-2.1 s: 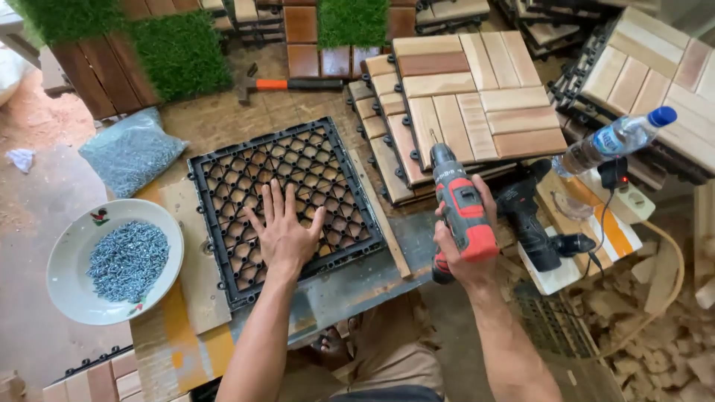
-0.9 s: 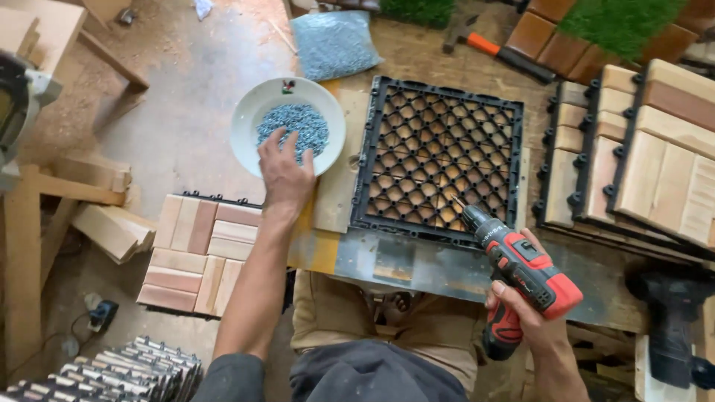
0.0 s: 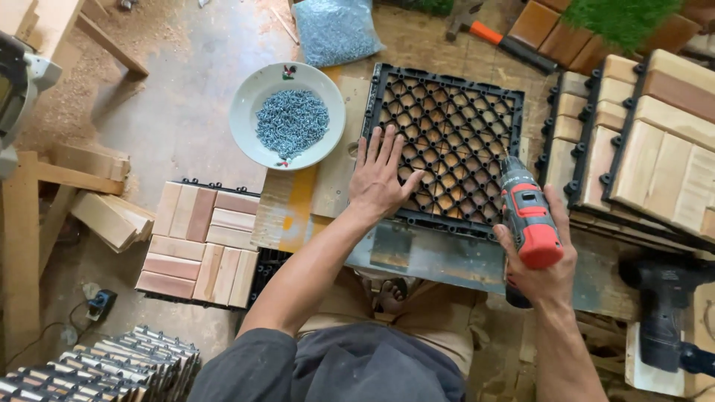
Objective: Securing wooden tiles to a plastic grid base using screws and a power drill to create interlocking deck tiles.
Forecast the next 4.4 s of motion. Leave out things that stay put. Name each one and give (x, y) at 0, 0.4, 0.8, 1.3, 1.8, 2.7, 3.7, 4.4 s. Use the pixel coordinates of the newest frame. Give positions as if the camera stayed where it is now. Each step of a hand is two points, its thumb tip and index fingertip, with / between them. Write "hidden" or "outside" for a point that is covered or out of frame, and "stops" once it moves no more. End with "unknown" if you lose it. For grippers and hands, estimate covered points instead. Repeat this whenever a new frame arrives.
red and black cordless drill: (528, 218) (549, 234) (495, 123) (492, 106) (496, 93) stops
left hand: (424, 173)/(402, 136) (452, 160)/(430, 118) (448, 163)/(432, 121) (431, 170)/(424, 132) (426, 183)/(415, 143) (440, 120)/(424, 92) (423, 106)/(407, 68) (439, 130)/(412, 87)
right hand: (499, 228)/(555, 185) (518, 255)/(575, 205) (486, 156)/(512, 96) (451, 154)/(467, 122) (429, 173)/(450, 141) (437, 161)/(454, 140) (435, 104)/(442, 76) (463, 135)/(501, 84)

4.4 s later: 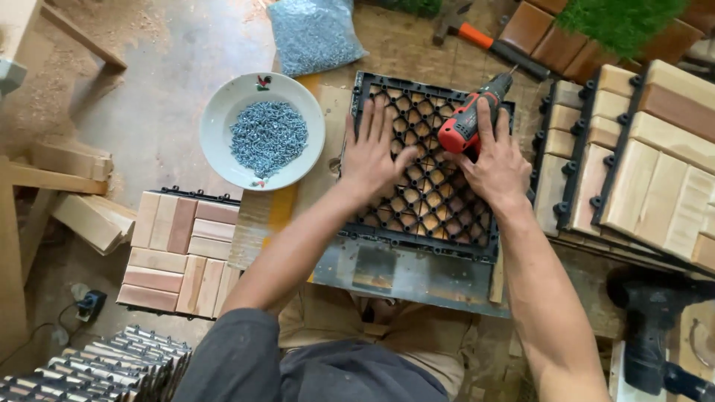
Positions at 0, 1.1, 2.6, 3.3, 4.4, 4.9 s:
red and black cordless drill: (471, 118) (462, 131) (439, 290) (445, 320) (370, 250) (351, 228)
small silver screw: hidden hidden (351, 176) (367, 190) (337, 242) hidden
left hand: (420, 149)/(389, 104) (274, 152)/(271, 155) (331, 170)/(338, 174) (359, 180)/(368, 187) (361, 243)/(363, 183) (362, 245)/(364, 182)
right hand: (444, 154)/(483, 100) (473, 154)/(479, 99) (437, 277)/(443, 251) (430, 298)/(460, 236) (384, 259)/(389, 232) (374, 254)/(369, 218)

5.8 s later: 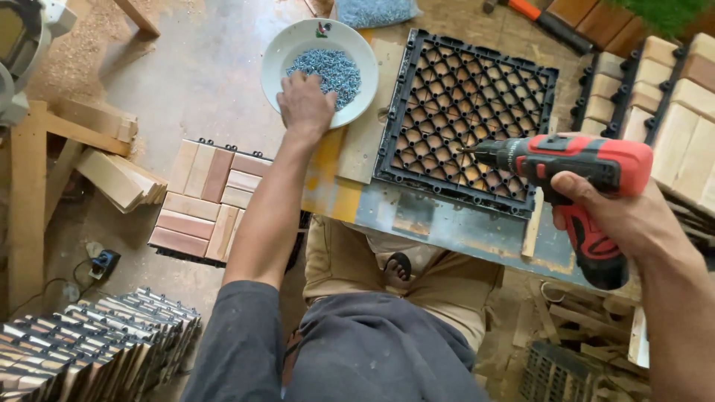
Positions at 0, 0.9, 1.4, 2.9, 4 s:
red and black cordless drill: (581, 168) (567, 212) (580, 215) (517, 158) (600, 223)
small silver screw: hidden (452, 142) (461, 159) hidden hidden
left hand: (337, 92)/(320, 83) (447, 140)/(450, 145) (457, 143)/(455, 163) (414, 113)/(417, 96) (464, 149)/(467, 154)
right hand: (556, 176)/(559, 146) (546, 218)/(559, 181) (550, 236)/(567, 180) (491, 190)/(491, 143) (570, 228)/(573, 200)

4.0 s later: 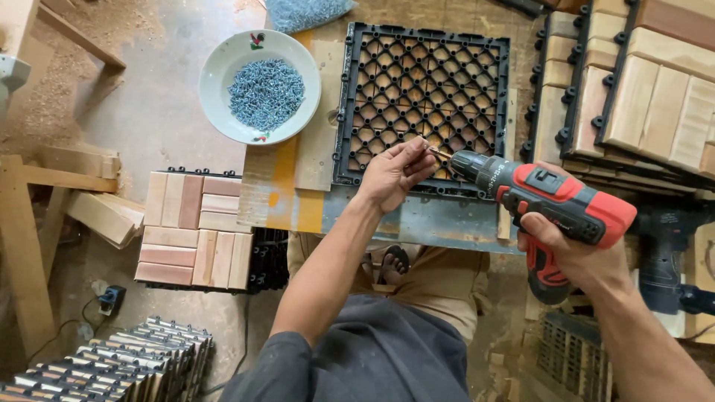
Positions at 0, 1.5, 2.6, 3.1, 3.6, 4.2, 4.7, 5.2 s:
red and black cordless drill: (556, 203) (497, 152) (587, 201) (589, 203) (565, 217) (563, 221) (582, 171) (553, 140)
small silver screw: hidden hidden hidden hidden (430, 148) (449, 162) (465, 156) (454, 154)
left hand: (418, 143)/(423, 146) (425, 142)/(406, 103) (281, 106)/(278, 103) (299, 94)/(298, 94) (421, 140)/(427, 139) (444, 154)/(449, 164) (460, 189)/(440, 122) (460, 193)/(441, 120)
right hand: (526, 213)/(529, 182) (466, 185)/(468, 146) (572, 209)/(560, 196) (588, 220)/(568, 178) (562, 236)/(557, 181) (538, 245)/(555, 188) (551, 185)/(557, 180) (516, 169)/(519, 135)

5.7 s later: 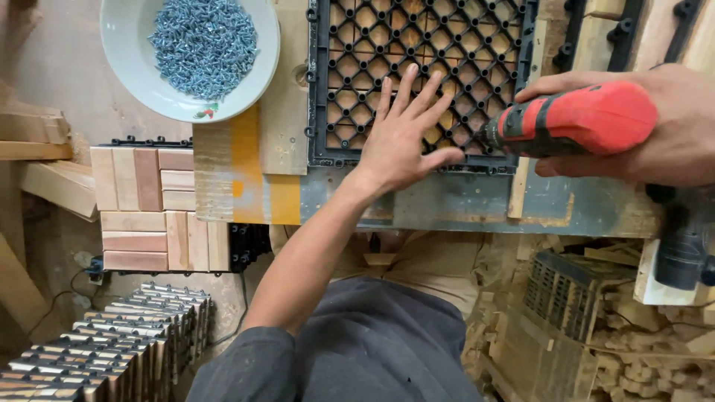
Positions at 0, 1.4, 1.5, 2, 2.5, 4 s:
red and black cordless drill: (575, 123) (598, 131) (605, 125) (676, 185) (701, 187) (610, 125)
small silver screw: hidden hidden hidden (480, 91) (525, 124) hidden
left hand: (467, 154)/(452, 92) (427, 86)/(432, 81) (461, 96)/(458, 89) (473, 77)/(476, 85) (509, 91)/(499, 118) (243, 55)/(211, 40)
right hand: (541, 174)/(526, 105) (568, 185)/(548, 101) (566, 181)/(555, 116) (608, 206)/(635, 130) (631, 220)/(662, 127) (565, 182)/(561, 132)

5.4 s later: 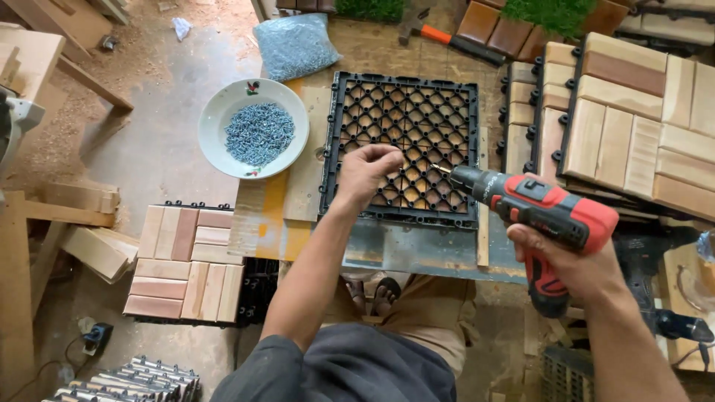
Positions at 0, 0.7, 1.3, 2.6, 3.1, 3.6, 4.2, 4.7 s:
red and black cordless drill: (547, 212) (547, 220) (557, 217) (522, 119) (509, 123) (516, 125) (576, 171) (538, 205)
left hand: (401, 158)/(399, 153) (432, 158)/(441, 162) (443, 165)/(455, 185) (463, 192)/(435, 135) (318, 122)/(302, 112) (277, 145)/(260, 136) (265, 139)/(261, 140) (369, 139)/(370, 137)
right hand: (514, 231)/(515, 228) (519, 238)/(514, 225) (522, 247)/(538, 179) (492, 151)/(493, 138) (485, 157)/(496, 142) (493, 160)/(512, 152) (544, 191)/(546, 182) (519, 215)/(533, 166)

